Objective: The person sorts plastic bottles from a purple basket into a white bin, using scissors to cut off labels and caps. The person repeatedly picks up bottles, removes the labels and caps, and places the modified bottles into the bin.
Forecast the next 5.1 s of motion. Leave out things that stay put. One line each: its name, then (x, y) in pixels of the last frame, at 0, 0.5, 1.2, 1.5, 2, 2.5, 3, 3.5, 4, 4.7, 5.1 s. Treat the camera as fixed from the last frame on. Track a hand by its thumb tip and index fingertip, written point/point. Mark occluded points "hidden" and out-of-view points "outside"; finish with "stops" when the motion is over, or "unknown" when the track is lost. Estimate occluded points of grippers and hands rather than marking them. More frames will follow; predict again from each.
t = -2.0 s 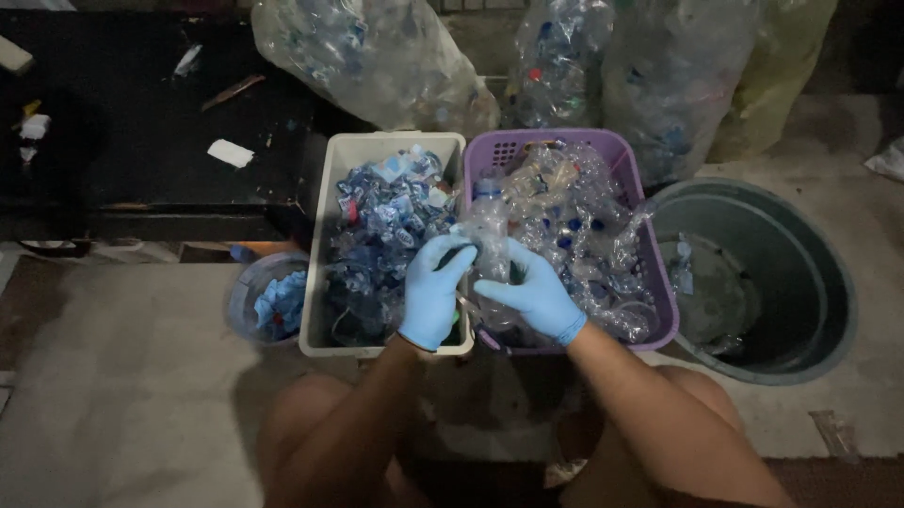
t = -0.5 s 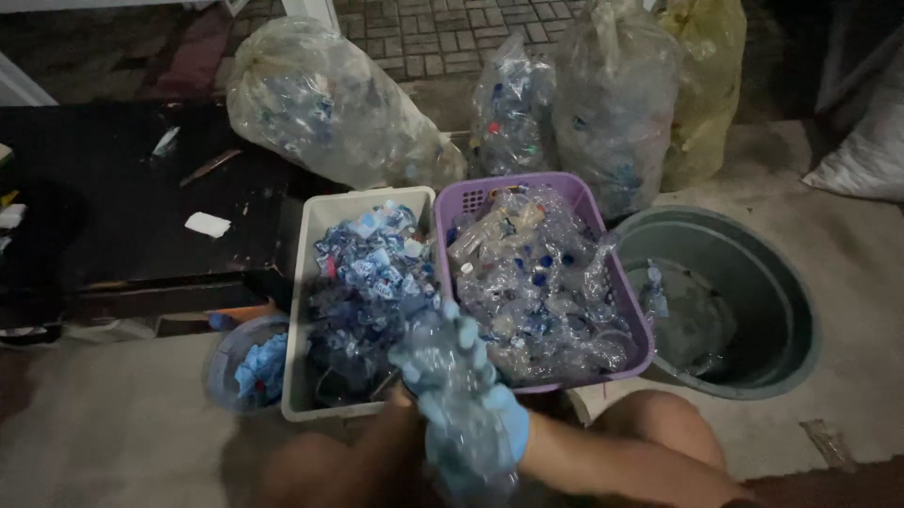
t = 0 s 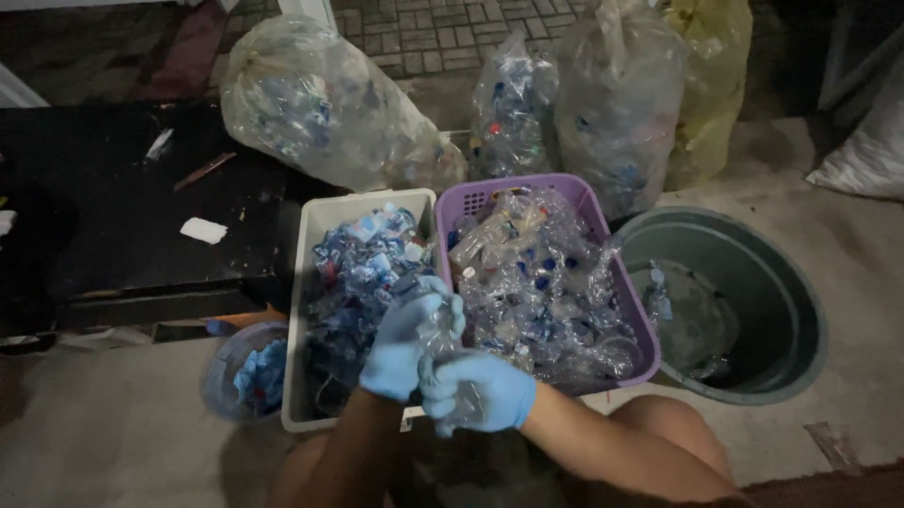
clear plastic bottle with blue cap: (446, 360) (446, 337) (444, 339) (449, 310) (552, 260) (715, 270) (690, 344) (668, 334) hidden hidden hidden
left hand: (427, 293)/(425, 291) (455, 296)/(447, 294) (439, 310)/(434, 311) (442, 268)/(416, 272) (395, 260)/(409, 242) (472, 254)/(480, 248) (515, 288)/(523, 268) (527, 287)/(534, 286) (539, 382)/(535, 352) (465, 386)/(459, 356) (450, 390)/(443, 359)
right hand: (437, 378)/(443, 386) (426, 380)/(428, 365) (447, 358)/(450, 322) (441, 333)/(451, 312) (540, 278)/(557, 268) (703, 271)/(701, 279) (707, 336)/(713, 351) (690, 328)/(689, 330) (613, 277)/(616, 277) (534, 304)/(537, 296) (516, 314)/(530, 301)

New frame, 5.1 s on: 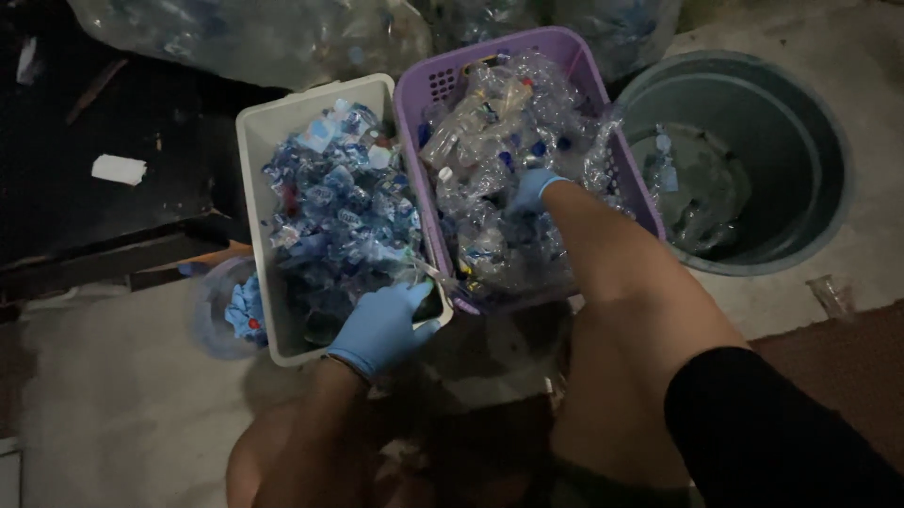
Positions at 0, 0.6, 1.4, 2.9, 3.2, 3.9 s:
crumpled clear plastic bottle: hidden hidden hidden (489, 149) (427, 238) (384, 246)
blue and white bottle label: hidden hidden hidden (461, 161) (400, 232) hidden
left hand: (438, 323)/(428, 288) (443, 312)/(434, 278) (466, 311)/(456, 280) (454, 217)/(449, 188) (394, 196)/(397, 189) (377, 202)/(357, 204)
right hand: (508, 216)/(524, 198) (513, 216)/(533, 189) (477, 262)/(500, 226) (529, 160)/(527, 95) (474, 258)/(463, 225) (408, 301)/(410, 262)

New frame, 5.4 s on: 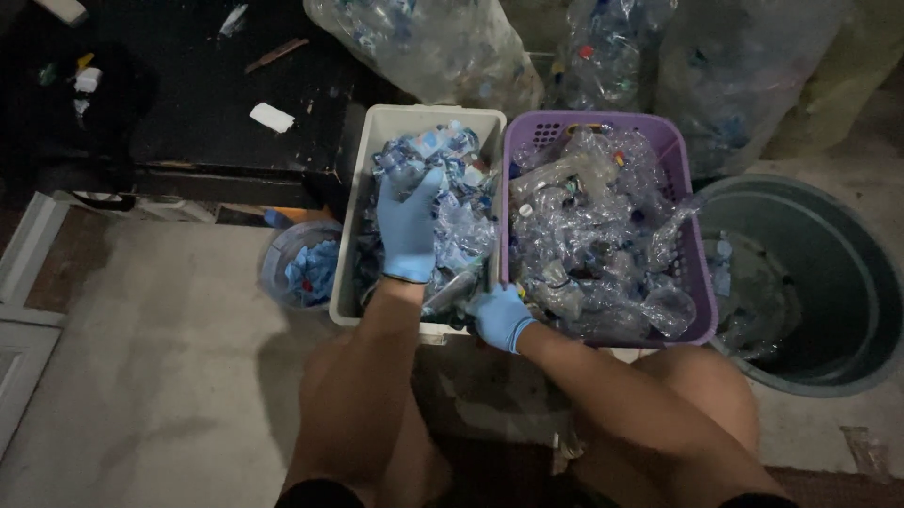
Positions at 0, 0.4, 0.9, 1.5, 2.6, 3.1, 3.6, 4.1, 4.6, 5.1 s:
crumpled clear plastic bottle: (445, 216) (449, 211) (451, 217) (467, 209) (468, 217) (469, 218) (468, 223) (476, 228) (523, 250) (524, 256)
dark-handled scissors: (492, 292) (491, 297) (551, 233) (534, 222) (536, 257) (541, 248) (544, 253) hidden hidden hidden
blue and white bottle label: hidden hidden hidden (455, 185) (463, 191) (464, 189) (462, 188) (473, 197) (515, 223) (517, 232)
left hand: (443, 167)/(418, 165) (444, 169)/(421, 165) (428, 156)/(414, 152) (436, 167)/(429, 172) (439, 165)/(458, 167) (445, 168)/(450, 179) (443, 158)/(452, 170) (457, 224)/(468, 178) (509, 201)/(501, 191) (528, 208)/(497, 207)
right hand: (471, 327)/(469, 311) (474, 328)/(483, 323) (555, 216)/(550, 211) (541, 268)/(529, 210) (544, 279)/(533, 278) (540, 277)/(530, 266) (539, 269)/(551, 268) (509, 301)/(511, 295) (524, 251)/(530, 214) (531, 236)/(531, 225)

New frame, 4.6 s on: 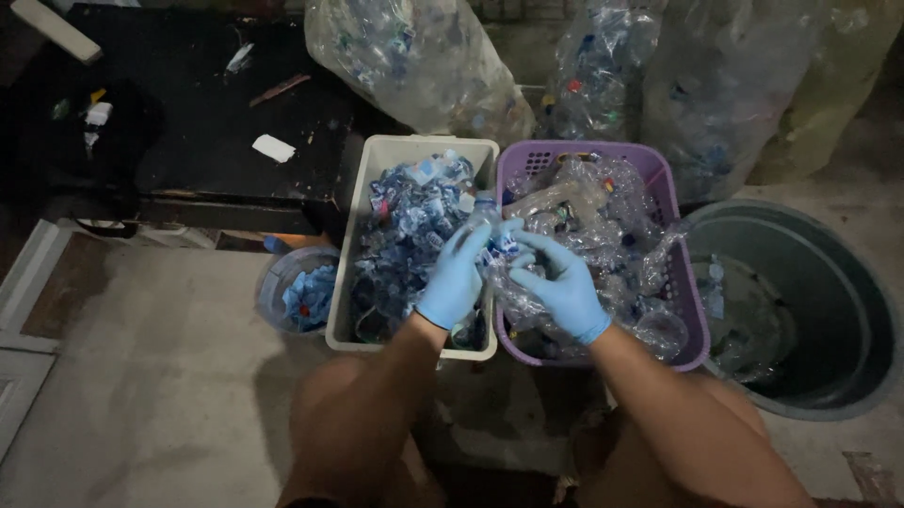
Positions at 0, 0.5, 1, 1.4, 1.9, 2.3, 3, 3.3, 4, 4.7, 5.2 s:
crumpled clear plastic bottle: (511, 271) (512, 277) (532, 270) (522, 275) (521, 281) (514, 287) (517, 269) (525, 263) (527, 246) (521, 261) (528, 264)
blue and white bottle label: (503, 246) (505, 254) (519, 241) (517, 250) (515, 245) (514, 250) (505, 237) (517, 249) (490, 244) (485, 251) (496, 260)
left hand: (496, 225)/(489, 215) (514, 231)/(487, 230) (525, 235)/(480, 211) (516, 258)/(497, 242) (528, 255)/(508, 238) (517, 255)/(509, 238) (492, 239)/(485, 235) (512, 238)/(504, 235) (513, 249)/(500, 234) (499, 252)/(498, 235) (513, 259)/(510, 243)
right hand: (512, 272)/(518, 237) (518, 258)/(518, 247) (524, 245)/(526, 237) (532, 243)/(531, 248) (524, 250)/(527, 242) (521, 258)/(523, 249) (519, 261)/(524, 238) (509, 267)/(518, 228) (528, 255)/(530, 228) (504, 252)/(522, 232) (522, 245)/(534, 223)

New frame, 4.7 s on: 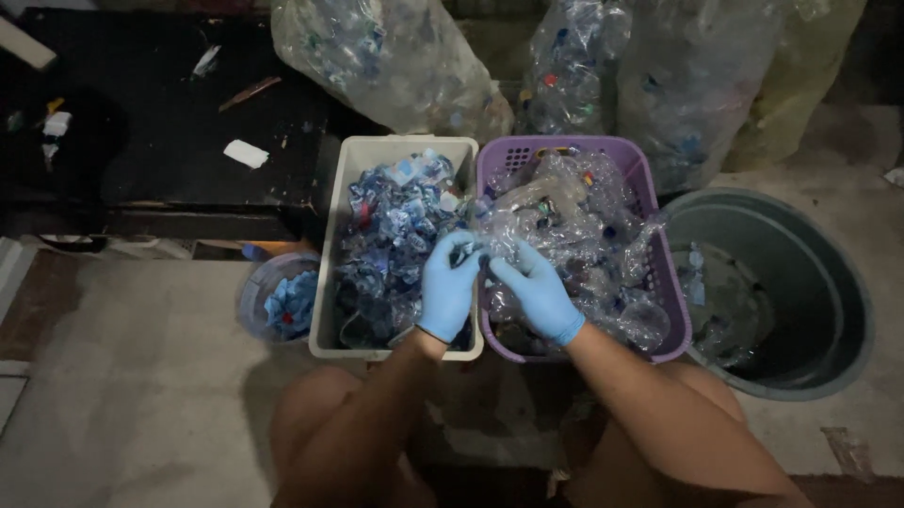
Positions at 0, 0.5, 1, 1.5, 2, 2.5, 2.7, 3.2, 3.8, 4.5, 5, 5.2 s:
crumpled clear plastic bottle: (501, 261) (508, 264) (514, 256) (477, 285) (471, 301) (457, 291) (450, 289) (464, 318) (468, 279) (467, 290) (524, 240) (621, 215)
left hand: (480, 253)/(478, 235) (494, 259)/(490, 243) (381, 200)/(385, 215) (457, 222)/(478, 206) (481, 254)/(485, 259) (448, 252)/(447, 258) (433, 242)/(427, 246) (422, 254)/(482, 242) (466, 231)/(462, 245) (458, 267)/(444, 272) (486, 197)/(483, 195) (517, 218)/(515, 205)
right hand: (484, 253)/(502, 231) (501, 246)/(513, 222) (500, 246)/(518, 229) (479, 292)/(463, 310) (447, 325)/(453, 330) (450, 317)/(464, 303) (450, 319)/(465, 300) (446, 357)/(469, 372) (458, 307)/(467, 284) (478, 313)/(474, 301) (540, 268)/(546, 237) (621, 251)/(635, 235)

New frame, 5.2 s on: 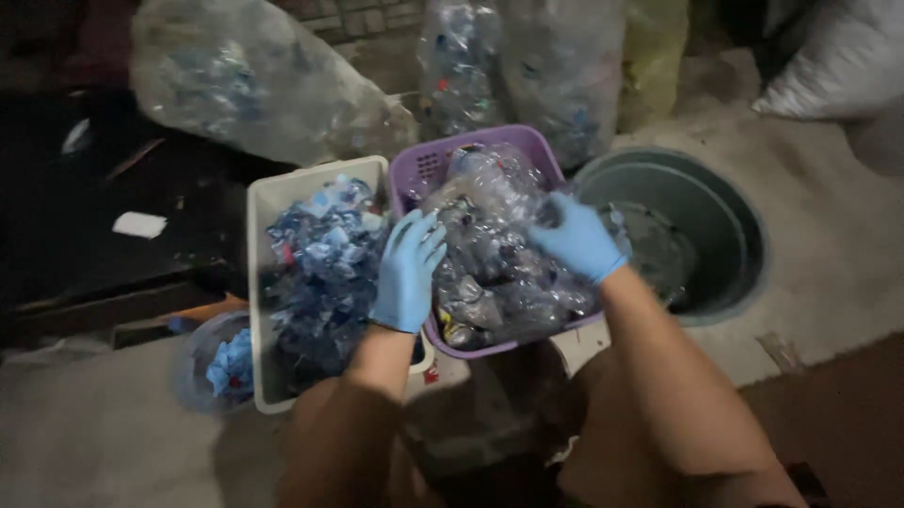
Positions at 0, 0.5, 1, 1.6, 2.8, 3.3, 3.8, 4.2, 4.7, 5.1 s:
crumpled clear plastic bottle: (520, 198) (659, 242) (640, 282) hidden hidden hidden hidden hidden hidden hidden
dark-handled scissors: hidden hidden hidden hidden hidden hidden hidden hidden (410, 309) (422, 323)
small clear bottle with label: hidden hidden hidden hidden (437, 209) (367, 243) (338, 270) (321, 259) (334, 248) (322, 246)
left hand: (423, 224)/(420, 211) (457, 234)/(477, 230) (470, 248)/(489, 245) (500, 320)/(493, 298) (403, 314)/(390, 292) (340, 200)/(352, 195) (297, 229)/(311, 249) (281, 211)/(282, 212) (292, 215)/(289, 200) (298, 225)/(289, 205)
right hand: (527, 231)/(538, 213) (656, 247)/(665, 258) (654, 269)/(668, 283) (567, 261)/(572, 252) (434, 226)/(435, 206) (398, 255)/(401, 241) (367, 299)/(377, 295) (410, 337)/(402, 330) (405, 358)/(410, 356) (447, 346)/(450, 335)

